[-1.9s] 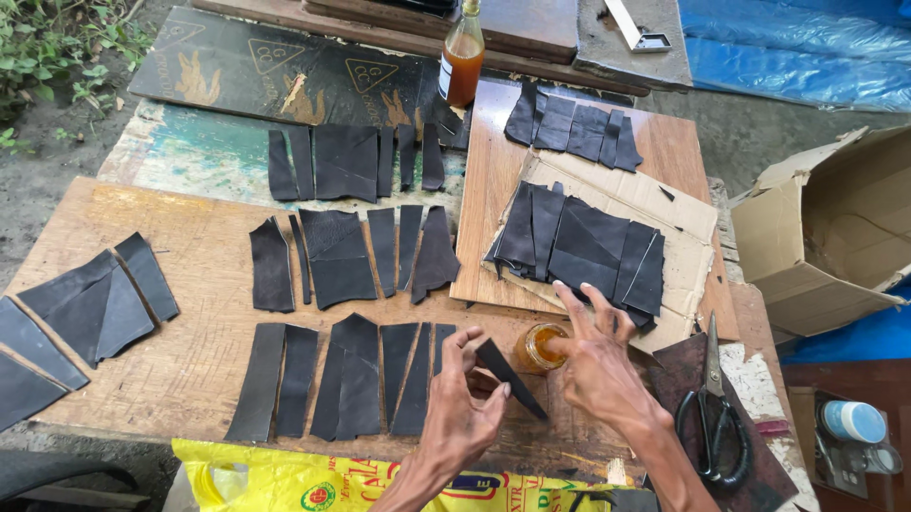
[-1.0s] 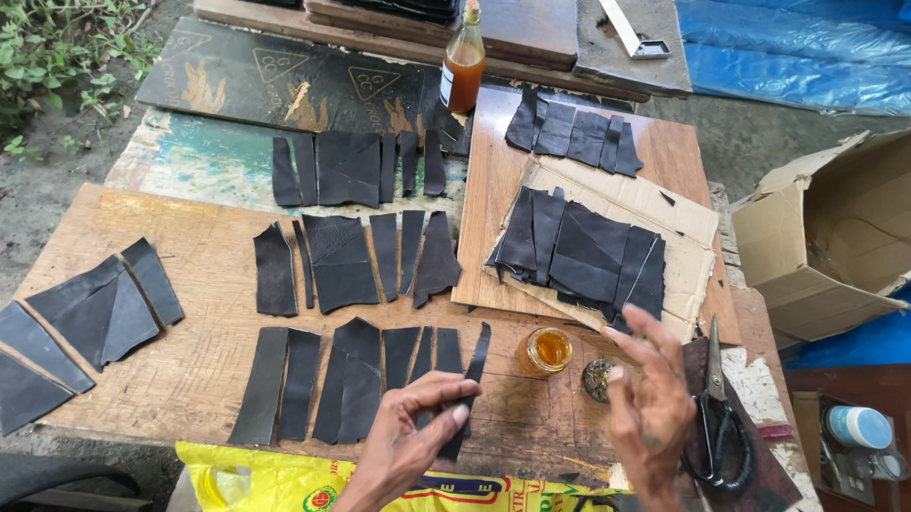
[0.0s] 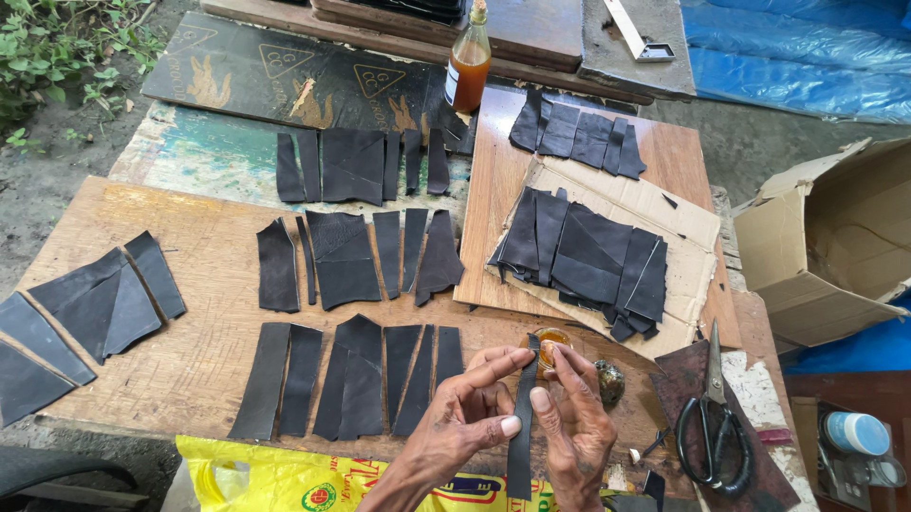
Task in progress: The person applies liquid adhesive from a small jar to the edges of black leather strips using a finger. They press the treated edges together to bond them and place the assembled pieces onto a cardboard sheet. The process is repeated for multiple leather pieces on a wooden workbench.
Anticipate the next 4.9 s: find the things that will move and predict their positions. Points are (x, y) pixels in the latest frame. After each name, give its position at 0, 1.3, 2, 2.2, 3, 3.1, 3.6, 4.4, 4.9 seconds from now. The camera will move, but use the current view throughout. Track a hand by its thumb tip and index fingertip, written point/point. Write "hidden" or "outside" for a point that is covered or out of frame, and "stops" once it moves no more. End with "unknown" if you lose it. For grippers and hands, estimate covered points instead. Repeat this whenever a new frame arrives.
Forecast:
narrow black leather strip: (522, 417) (525, 384) (510, 364) (504, 357) (533, 412) (525, 399) (445, 309) (210, 258) (210, 259)
left hand: (518, 426)/(529, 357) (524, 403)/(520, 321) (517, 392)/(492, 297) (513, 383)/(484, 294) (524, 443)/(531, 335) (520, 431)/(517, 324) (390, 369)/(369, 277) (246, 390)/(291, 355) (76, 221)/(106, 218)
right hand: (537, 394)/(551, 351) (546, 412)/(537, 367) (540, 437)/(529, 392) (540, 449)/(532, 409) (573, 386)/(565, 328) (587, 374)/(591, 315) (480, 340)/(507, 276) (192, 216)/(161, 149) (184, 216)/(160, 143)

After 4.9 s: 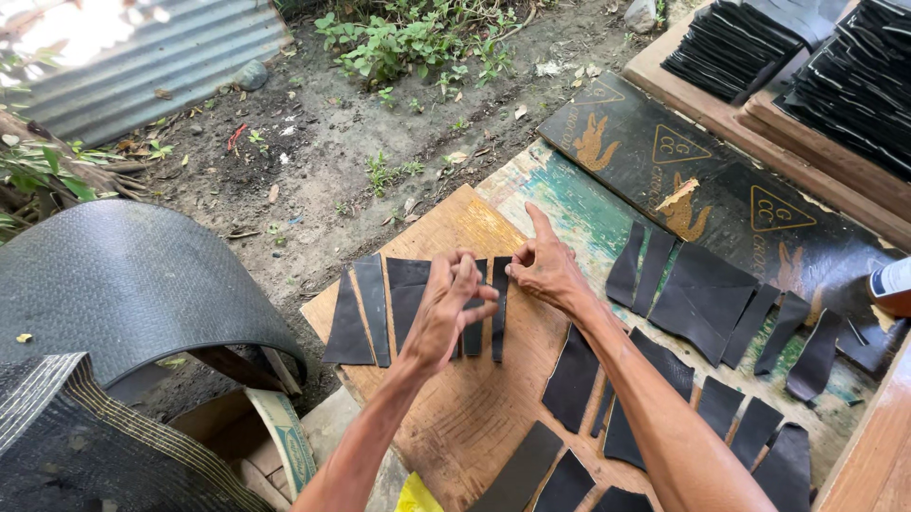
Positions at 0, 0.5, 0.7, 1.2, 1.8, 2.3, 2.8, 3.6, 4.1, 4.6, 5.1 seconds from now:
narrow black leather strip: (500, 309) (496, 319) (493, 319) (517, 321) (506, 316) stops
left hand: (469, 266)/(476, 260) (487, 259)/(490, 257) (490, 262)/(487, 260) (521, 267)/(515, 249) outside outside outside outside outside outside outside
right hand: (512, 270)/(532, 202) (511, 272)/(535, 206) (519, 261)/(543, 198) (867, 394)/outside outside outside unknown

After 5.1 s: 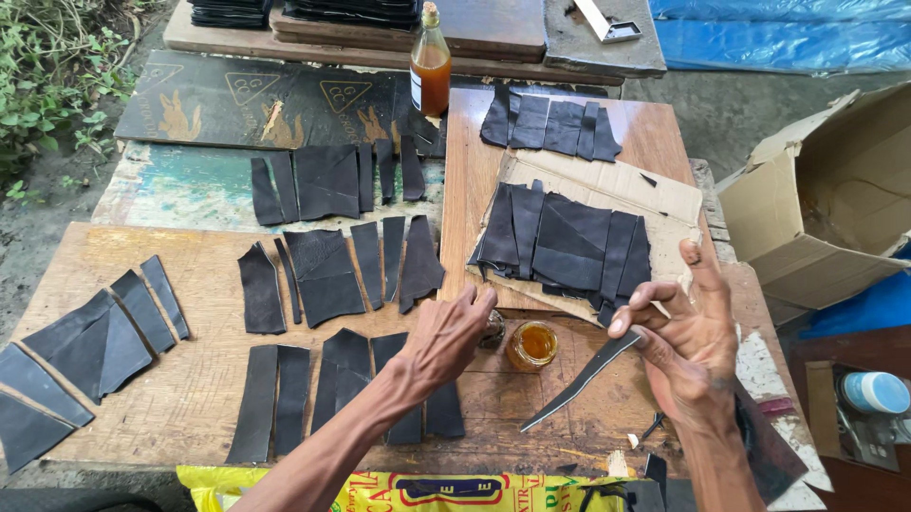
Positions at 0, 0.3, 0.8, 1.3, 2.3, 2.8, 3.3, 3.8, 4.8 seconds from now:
wide tapered black leather piece: (581, 381) (560, 390) (483, 387) (499, 392) (506, 367) (486, 338) (476, 331) (499, 370) (365, 343)
left hand: (466, 322)/(476, 301) (528, 361)/(525, 332) (473, 386)/(481, 355) (492, 411)/(488, 344) (500, 409)/(484, 319) (489, 381)/(456, 287) (482, 373)/(449, 283) (486, 422)/(483, 318) (299, 390)/(292, 385)
right hand: (635, 336)/(686, 247) (602, 333)/(638, 245) (573, 371)/(539, 354) (557, 368)/(539, 356) (535, 393)/(528, 349) (515, 428)/(506, 383) (524, 447)/(505, 403) (533, 378)/(518, 325) (380, 318)/(395, 233)

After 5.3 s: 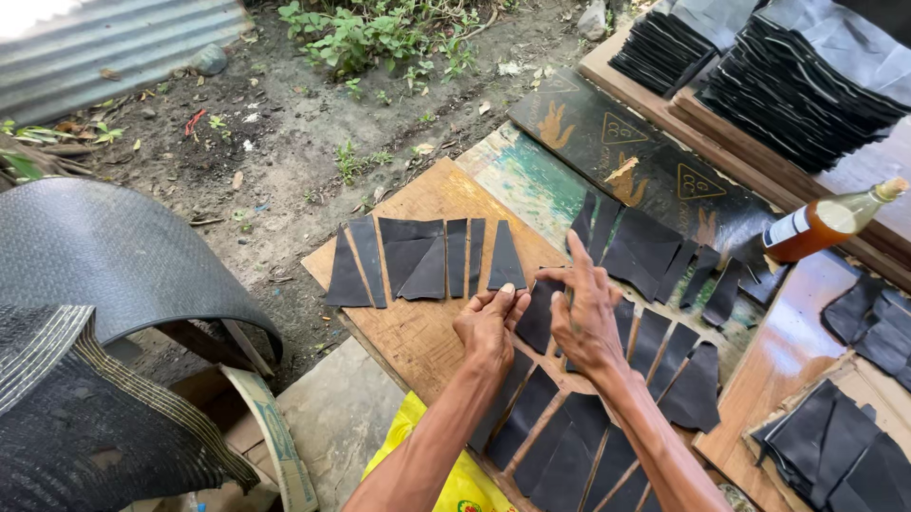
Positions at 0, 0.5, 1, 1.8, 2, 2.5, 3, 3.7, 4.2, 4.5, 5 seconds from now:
pointed triangular black leather piece: (800, 427) (800, 427) (800, 427) (800, 427) (800, 427) (800, 427) (826, 426) outside outside outside outside
left hand: (508, 287)/(505, 290) (500, 287)/(499, 292) (493, 316)/(499, 314) (730, 477)/(732, 417) (767, 401)/(774, 399) (799, 419)/(842, 388) (829, 404)/(871, 360) outside/(703, 498) outside outside outside
right hand: (560, 299)/(576, 232) (526, 285)/(522, 222) (524, 282)/(521, 221) outside/(861, 509) outside (846, 471)/outside (839, 473)/outside outside outside outside outside

